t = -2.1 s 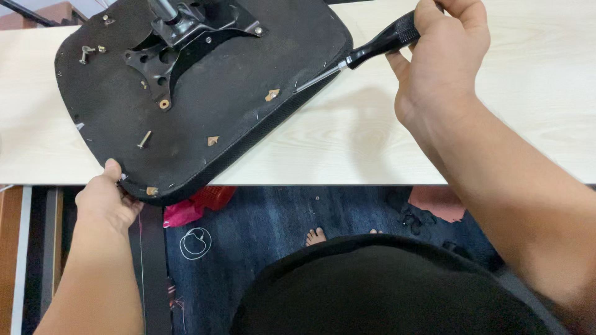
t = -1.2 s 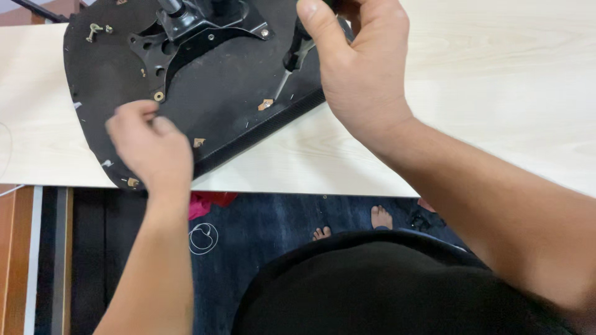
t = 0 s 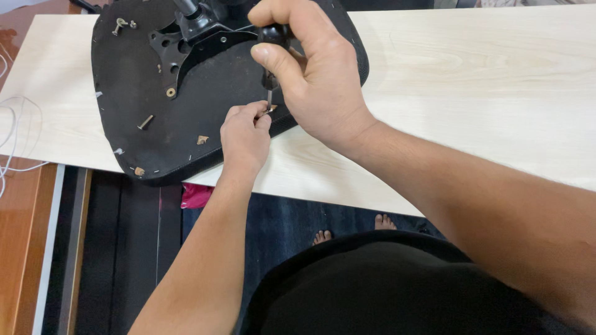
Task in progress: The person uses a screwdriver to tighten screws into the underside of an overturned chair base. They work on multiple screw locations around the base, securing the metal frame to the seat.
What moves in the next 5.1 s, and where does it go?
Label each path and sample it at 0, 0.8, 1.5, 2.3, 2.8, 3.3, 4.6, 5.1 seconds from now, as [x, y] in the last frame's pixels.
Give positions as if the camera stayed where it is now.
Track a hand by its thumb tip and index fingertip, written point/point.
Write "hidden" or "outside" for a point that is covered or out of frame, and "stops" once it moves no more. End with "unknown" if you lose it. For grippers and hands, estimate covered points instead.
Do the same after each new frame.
black-handled screwdriver: [270, 71] [223, 57] [220, 45] [213, 46] [239, 64] [232, 68] [217, 46] [244, 80]
left hand: [266, 117]/[265, 105] [267, 107]/[264, 114] [271, 106]/[265, 113] [268, 108]/[263, 119] [271, 109]/[266, 108] [270, 109]/[265, 111] stops
right hand: [260, 52]/[260, 31] [214, 64]/[191, 23] [214, 48]/[192, 23] [207, 60]/[186, 19] [226, 35]/[204, 16] [207, 43]/[191, 23] [204, 59]/[189, 34] [205, 50]/[202, 28]

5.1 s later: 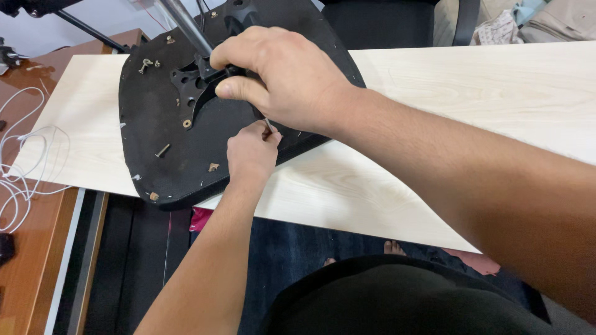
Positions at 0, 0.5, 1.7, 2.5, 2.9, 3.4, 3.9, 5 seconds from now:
black-handled screwdriver: [255, 110] [240, 79] [257, 107] [256, 106] [229, 82] [230, 98] hidden [271, 115]
left hand: [278, 132]/[274, 135] [280, 125]/[270, 116] [272, 118]/[262, 105] [273, 149]/[274, 126] [280, 133]/[272, 137] [282, 135]/[273, 131] [282, 143]/[278, 140] [282, 145]/[279, 143]
right hand: [222, 84]/[219, 65] [240, 85]/[227, 70] [239, 85]/[255, 54] [246, 86]/[234, 58] [218, 93]/[237, 60] [230, 115]/[235, 84] [249, 104]/[248, 89] [239, 92]/[273, 70]

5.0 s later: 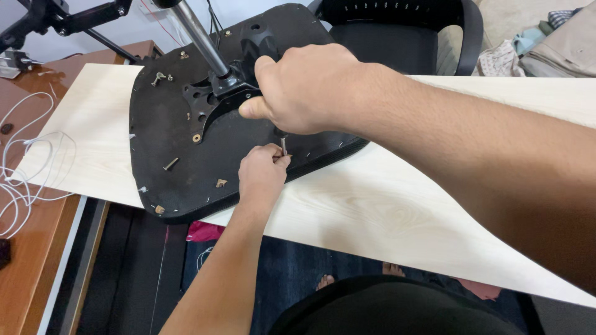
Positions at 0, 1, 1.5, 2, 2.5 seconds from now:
black-handled screwdriver: [279, 130] [275, 127] [278, 149] [273, 113] [272, 117]
left hand: [287, 157]/[284, 155] [284, 157]/[283, 153] [282, 158]/[280, 150] [283, 169]/[272, 136] [283, 170]/[274, 136]
right hand: [250, 108]/[284, 87] [264, 114]/[265, 91] [247, 131]/[252, 96] [284, 106]/[272, 100] [262, 104]/[259, 87]

